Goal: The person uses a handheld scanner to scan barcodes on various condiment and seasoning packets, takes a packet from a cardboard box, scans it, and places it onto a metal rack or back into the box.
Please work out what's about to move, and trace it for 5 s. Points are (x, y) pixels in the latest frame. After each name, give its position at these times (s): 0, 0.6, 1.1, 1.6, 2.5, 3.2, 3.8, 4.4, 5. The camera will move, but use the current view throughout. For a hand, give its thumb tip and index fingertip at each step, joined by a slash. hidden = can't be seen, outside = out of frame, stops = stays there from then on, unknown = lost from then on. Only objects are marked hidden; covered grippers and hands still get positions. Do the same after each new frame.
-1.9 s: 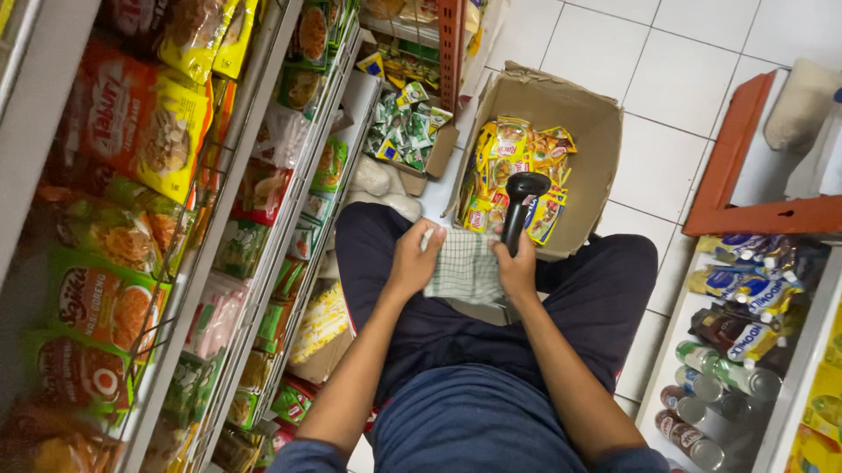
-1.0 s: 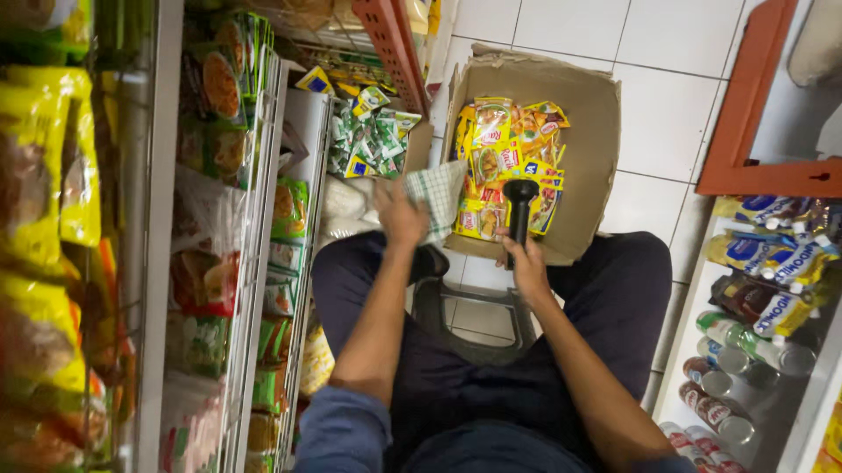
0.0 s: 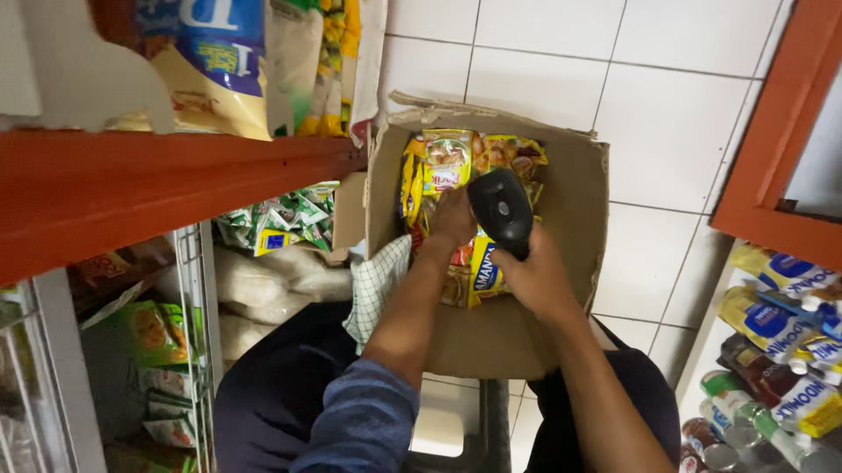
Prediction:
black handheld barcode scanner: (501, 210) (488, 225) (573, 209) (564, 265) (616, 454) outside outside outside (612, 449)
yellow Racik seasoning packet: (445, 164) (457, 168) (489, 183) (528, 413) outside outside outside outside outside
yellow Racik seasoning packet: hidden hidden hidden (472, 326) hidden hidden hidden hidden (488, 397)
left hand: (475, 216)/(475, 182) (450, 170)/(442, 159) (471, 190)/(468, 183) (484, 377)/(488, 373) (481, 421)/(493, 394) (516, 465)/(510, 418) (483, 401)/(477, 366) (488, 403)/(482, 371) (514, 426)/(515, 396)
right hand: (493, 254)/(498, 228) (477, 257)/(489, 238) (547, 214)/(553, 209) (539, 281)/(516, 279) outside/(569, 450) outside/(579, 461) outside outside (567, 455)/(578, 441)

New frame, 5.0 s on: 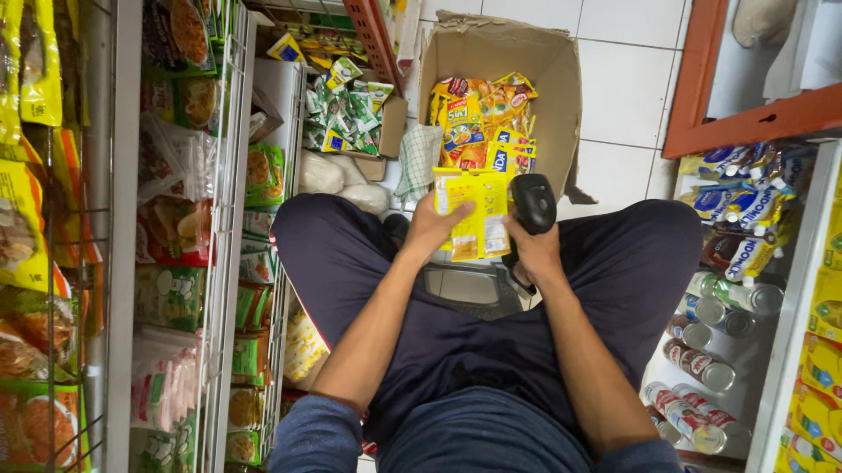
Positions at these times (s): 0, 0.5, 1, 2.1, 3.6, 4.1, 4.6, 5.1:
black handheld barcode scanner: (531, 206) (575, 199) (542, 208) (554, 217) (521, 204) (453, 222) (400, 225) (156, 178)
yellow Racik seasoning packet: (475, 214) (523, 200) (484, 213) (482, 201) (436, 242) (363, 286) (217, 300) hidden
yellow Racik seasoning packet: (447, 191) (448, 197) (467, 209) (468, 196) (418, 260) (352, 281) (253, 269) outside
left hand: (467, 201)/(465, 191) (441, 182)/(448, 178) (468, 200)/(468, 197) (458, 185)/(466, 184) (427, 225)/(434, 226) (353, 243)/(370, 240) (249, 261)/(257, 238) outside
right hand: (505, 222)/(511, 212) (543, 207)/(556, 198) (518, 221)/(529, 214) (526, 221)/(534, 217) (481, 226)/(491, 207) (422, 249)/(432, 228) (354, 249)/(373, 200) (82, 216)/(77, 159)

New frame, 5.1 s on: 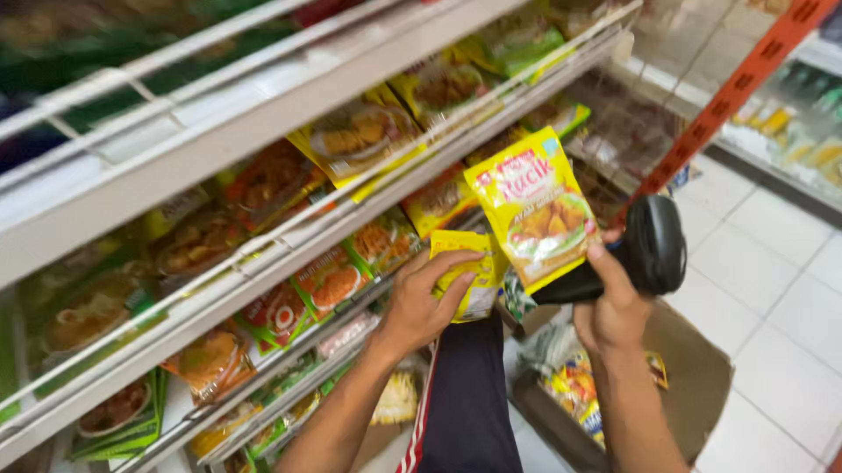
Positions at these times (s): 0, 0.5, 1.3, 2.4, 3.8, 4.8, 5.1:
black handheld barcode scanner: (645, 252) (567, 91) (582, 131) (611, 224) (573, 89) (536, 62) (557, 69)
yellow Racik seasoning packet: (533, 208) (451, 97) (430, 62) (430, 62) hidden hidden hidden
yellow Racik seasoning packet: (464, 273) (456, 215) (456, 187) (519, 276) (465, 80) (455, 52) (464, 53)
left hand: (469, 277)/(471, 256) (450, 237)/(471, 197) (430, 203)/(430, 150) (470, 235)/(470, 183) (452, 155)/(471, 126) (461, 96)/(448, 94) (485, 110)/(471, 86)
right hand: (594, 250)/(611, 235) (515, 101)/(528, 78) (550, 139)/(540, 128) (562, 273)/(567, 242) (538, 93)/(538, 81) (491, 84)/(503, 62) (514, 83)/(531, 46)

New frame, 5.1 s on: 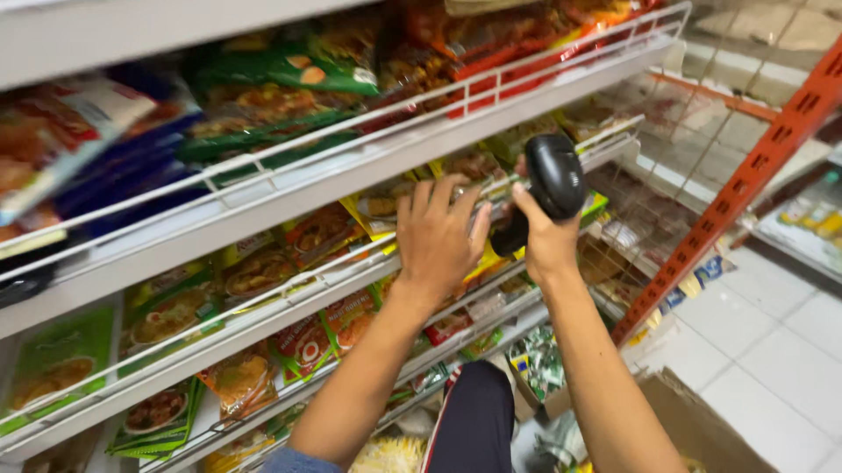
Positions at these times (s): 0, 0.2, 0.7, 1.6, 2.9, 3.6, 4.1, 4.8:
black handheld barcode scanner: (550, 181) (579, 234) (659, 445) outside outside outside outside outside
small bunch of yellow seasoning packets: hidden hidden hidden outside (630, 453) outside outside outside
left hand: (488, 210)/(478, 192) (531, 270)/(532, 253) (619, 435)/(628, 411) outside (621, 466)/(616, 459) outside outside outside
right hand: (515, 190)/(529, 164) (545, 240)/(546, 218) (634, 444)/(639, 430) outside outside outside outside outside

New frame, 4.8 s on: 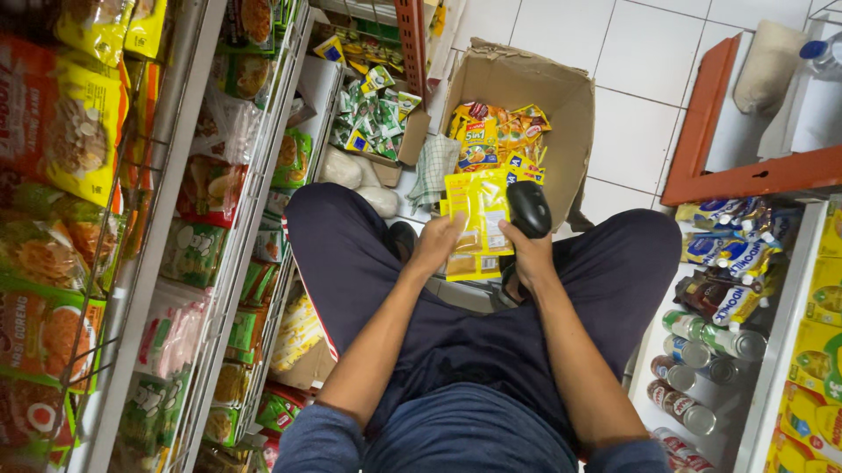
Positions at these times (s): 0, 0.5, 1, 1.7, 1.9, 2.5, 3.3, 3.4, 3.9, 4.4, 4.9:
black handheld barcode scanner: (528, 213) (500, 242) (494, 244) (514, 226) (509, 223) (562, 213) (520, 212) (519, 214) (486, 235) (483, 207) (436, 175)
green and white checkered cloth: (434, 167) (434, 167) (434, 167) (434, 167) (434, 167) (434, 167) (434, 167) (434, 167) (434, 167) (434, 167) (392, 148)
small bunch of yellow seasoning packets: (478, 221) (445, 200) (446, 201) (443, 205) (448, 211) (476, 212) (464, 211) (453, 203) (430, 196) (379, 183) (382, 189)
left hand: (464, 221)/(470, 224) (448, 211)/(447, 210) (449, 212)/(448, 210) (441, 211)/(442, 206) (443, 213)/(449, 209) (454, 224)/(424, 191) (468, 224)/(468, 217) (460, 217)/(458, 211) (444, 209)/(439, 206) (394, 203)/(383, 195) (393, 199)/(383, 198)
right hand: (499, 226)/(510, 206) (484, 259)/(494, 253) (479, 263)/(486, 253) (488, 241)/(495, 227) (486, 241)/(494, 228) (535, 217)/(546, 207) (495, 228)/(502, 220) (496, 229)/(500, 227) (472, 254)/(480, 252) (466, 223)/(468, 219) (425, 194)/(435, 186)

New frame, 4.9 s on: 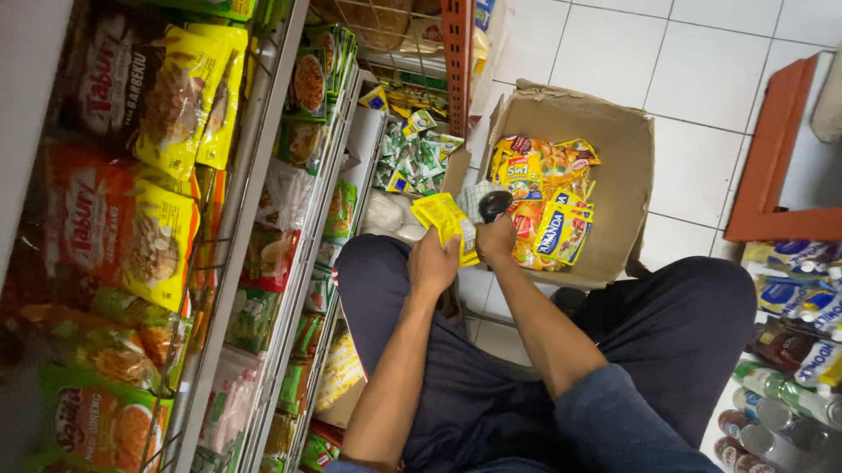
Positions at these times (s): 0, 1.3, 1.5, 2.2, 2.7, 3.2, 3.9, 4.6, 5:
black handheld barcode scanner: (493, 206) (525, 245) (504, 251) (568, 241) (567, 249) (529, 259) (542, 242) (585, 242) (511, 272)
green and white checkered cloth: (474, 201) (542, 316) (560, 291) (559, 309) (570, 321) (539, 310) (537, 279) (585, 307) (519, 367)
small bunch of yellow seasoning packets: (445, 226) (473, 225) (461, 219) (470, 237) (474, 249) (467, 243) (509, 280) (493, 273) (453, 271)
left hand: (457, 238)/(445, 236) (483, 259)/(487, 258) (462, 242)/(473, 246) (460, 247)/(475, 244) (468, 249)/(477, 250) (487, 268)/(482, 266) (508, 291)/(499, 282) (481, 259)/(490, 250) (466, 253)/(476, 242)
right hand: (481, 225)/(491, 217) (494, 268)/(508, 245) (492, 276)/(506, 250) (539, 265)/(549, 241) (535, 277)/(545, 248) (507, 284)/(515, 256) (519, 266)/(525, 245) (558, 259)/(561, 237) (495, 288)/(489, 271)

